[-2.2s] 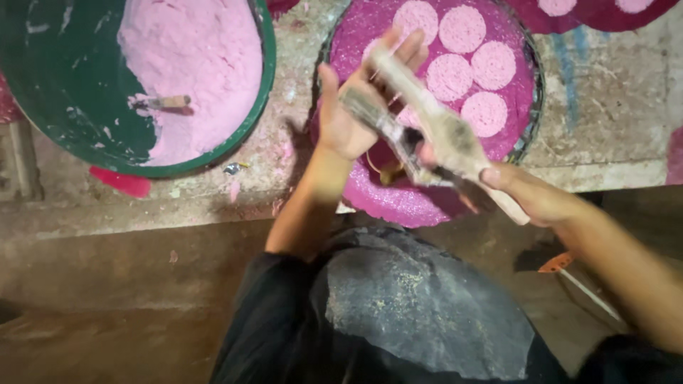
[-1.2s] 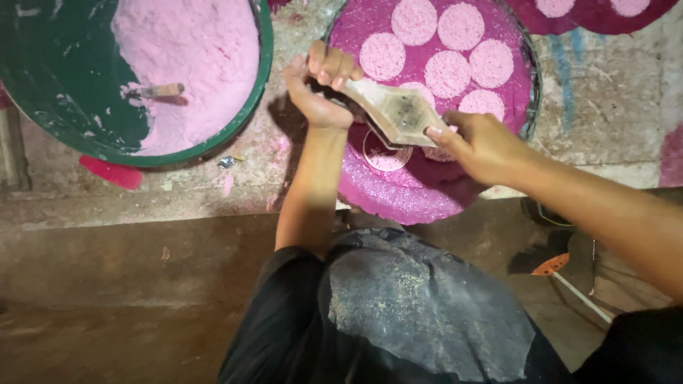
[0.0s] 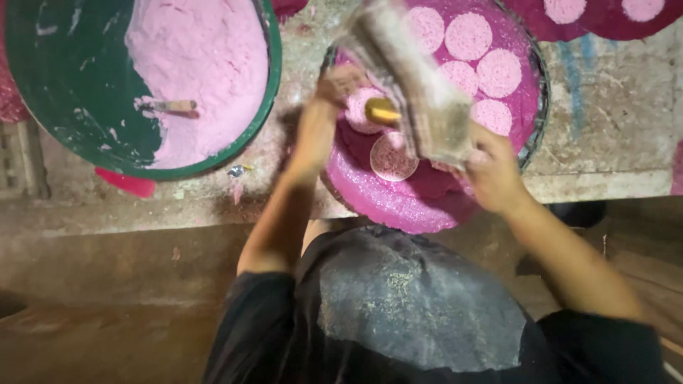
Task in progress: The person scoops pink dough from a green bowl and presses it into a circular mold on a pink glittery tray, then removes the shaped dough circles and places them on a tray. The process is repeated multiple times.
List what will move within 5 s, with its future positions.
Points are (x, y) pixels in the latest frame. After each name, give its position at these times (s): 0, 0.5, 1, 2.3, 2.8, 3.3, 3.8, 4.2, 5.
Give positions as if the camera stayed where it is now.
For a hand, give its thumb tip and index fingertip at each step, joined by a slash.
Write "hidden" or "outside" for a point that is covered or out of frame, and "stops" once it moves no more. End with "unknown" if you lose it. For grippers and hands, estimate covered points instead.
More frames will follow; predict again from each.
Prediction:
wooden dough press with brass nozzle: (425, 105) (558, 63) outside outside stops
white plastic ring mold: (394, 158) (394, 155) (290, 186) stops
round magenta sheet with pink dough circles: (440, 94) (440, 94) (440, 94) (431, 97) (428, 96) (487, 90) (648, 44) (641, 42) (633, 37)
round magenta sheet with orange and dark print: hidden hidden hidden hidden hidden (356, 116) (356, 116) (356, 116) (426, 44)
plain glittery pink sheet: (400, 211) (400, 211) (400, 211) (400, 211) (400, 211) (400, 211) (400, 211) (400, 211) (411, 157)
left hand: (340, 96)/(354, 73) (394, 189)/(378, 127) (316, 197)/(269, 155) (350, 69)/(340, 51) (354, 52)/(343, 34) (400, 18)/(395, 15) outside outside (349, 161)/(316, 146)
right hand: (463, 148)/(449, 146) (569, 106)/(526, 101) outside (518, 74)/(528, 72) (523, 82)/(527, 80) (590, 55)/(588, 50) outside (636, 80)/(653, 57) (490, 83)/(491, 94)

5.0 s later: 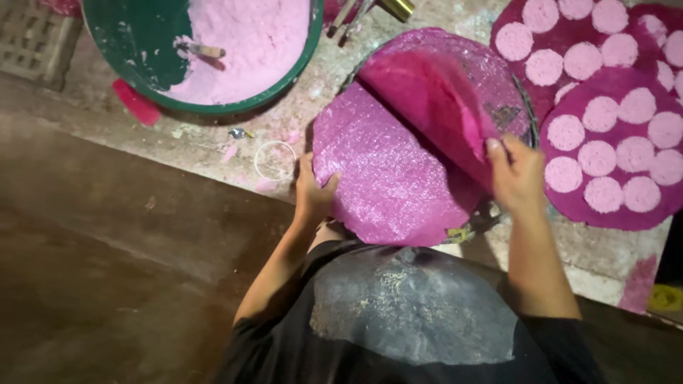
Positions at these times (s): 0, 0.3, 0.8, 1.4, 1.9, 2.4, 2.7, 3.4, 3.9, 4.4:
wooden dough press with brass nozzle: (365, 9) (365, 9) (365, 9) (365, 9) (365, 9) (365, 9) (365, 9) (365, 9) outside (485, 102)
white plastic ring mold: (275, 161) (275, 161) (275, 161) (275, 161) (275, 161) (275, 161) (275, 161) (275, 161) (286, 161) (382, 158)
round magenta sheet with orange and dark print: (443, 96) (444, 117) (529, 66) (440, 128) (399, 152) (434, 135) (449, 74) (443, 135) stops
plain glittery pink sheet: (390, 176) (368, 207) (379, 216) (375, 217) hidden hidden hidden hidden hidden hidden
left hand: (339, 171)/(316, 146) (336, 158)/(334, 146) (370, 158)/(351, 151) (371, 118)/(356, 116) (333, 171)/(318, 165) (415, 120)/(404, 69) (380, 96)/(332, 36) (278, 148)/(272, 132) (289, 157)/(285, 152) (385, 141)/(373, 111)
right hand: (486, 149)/(485, 160) (525, 130)/(516, 144) (657, 86)/(652, 73) (534, 124)/(536, 112) (481, 152)/(508, 129) (484, 132)/(513, 107) (520, 137)/(522, 110) (372, 17)/outside outside (477, 177)/(480, 126)

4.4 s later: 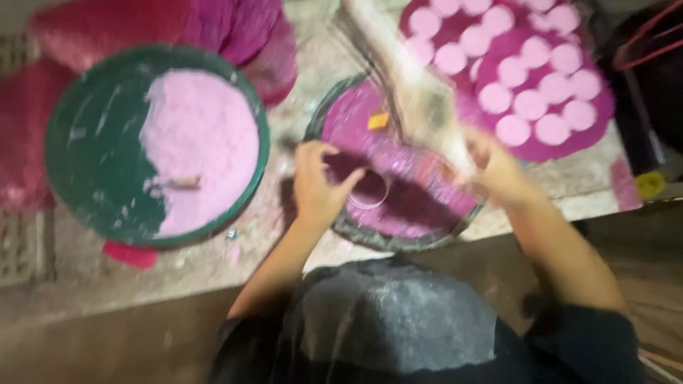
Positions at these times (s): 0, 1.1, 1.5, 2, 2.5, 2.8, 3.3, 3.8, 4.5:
wooden dough press with brass nozzle: (425, 107) (103, 289) (173, 205) (110, 199) (145, 172) (116, 175) (126, 179) (121, 171) (148, 181)
wooden-handled dough knife: (174, 183) (174, 183) (174, 183) (174, 183) (174, 183) (206, 164) (249, 166) (261, 159) (171, 160)
left hand: (361, 173)/(340, 154) (178, 292)/(193, 281) (212, 226)/(214, 211) (144, 186)/(111, 170) (175, 168)/(131, 149) (142, 160)/(99, 148) (153, 165)/(110, 157) (154, 167)/(109, 149) (182, 182)/(177, 165)
right hand: (451, 165)/(430, 125) (305, 241)/(311, 215) (190, 156)/(126, 133) (218, 149)/(169, 135) (175, 162)/(134, 155) (212, 164)/(208, 155) (265, 171)/(262, 165) (287, 158)/(272, 161) (220, 141)/(214, 144)

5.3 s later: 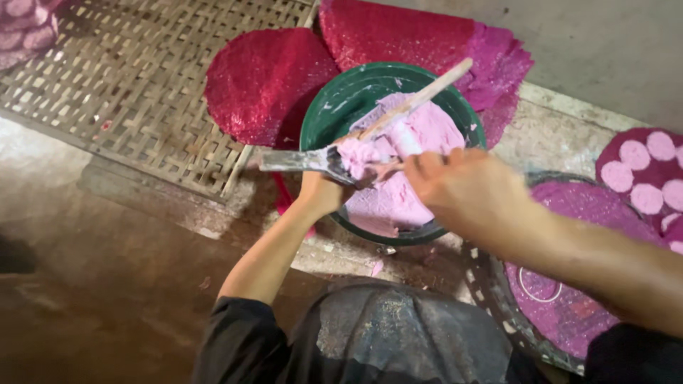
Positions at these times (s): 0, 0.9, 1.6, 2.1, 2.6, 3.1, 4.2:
wooden dough press with brass nozzle: (352, 158) (317, 140) (345, 126) (349, 146) (432, 226) (552, 321) (602, 300)
wooden-handled dough knife: (393, 165) (425, 163) (391, 181) (428, 168) (410, 185) (390, 204) (390, 204)
left hand: (375, 176)/(363, 151) (339, 149)/(342, 133) (360, 132)/(328, 83) (351, 147)/(323, 94) (414, 254)/(425, 232) (522, 324)/(528, 302) (530, 219)/(544, 210)
right hand: (445, 179)/(430, 165) (462, 189)/(443, 161) (402, 198)/(399, 171) (443, 182)/(430, 166) (540, 210)/(525, 149) (628, 376)/outside (656, 344)/(602, 354)

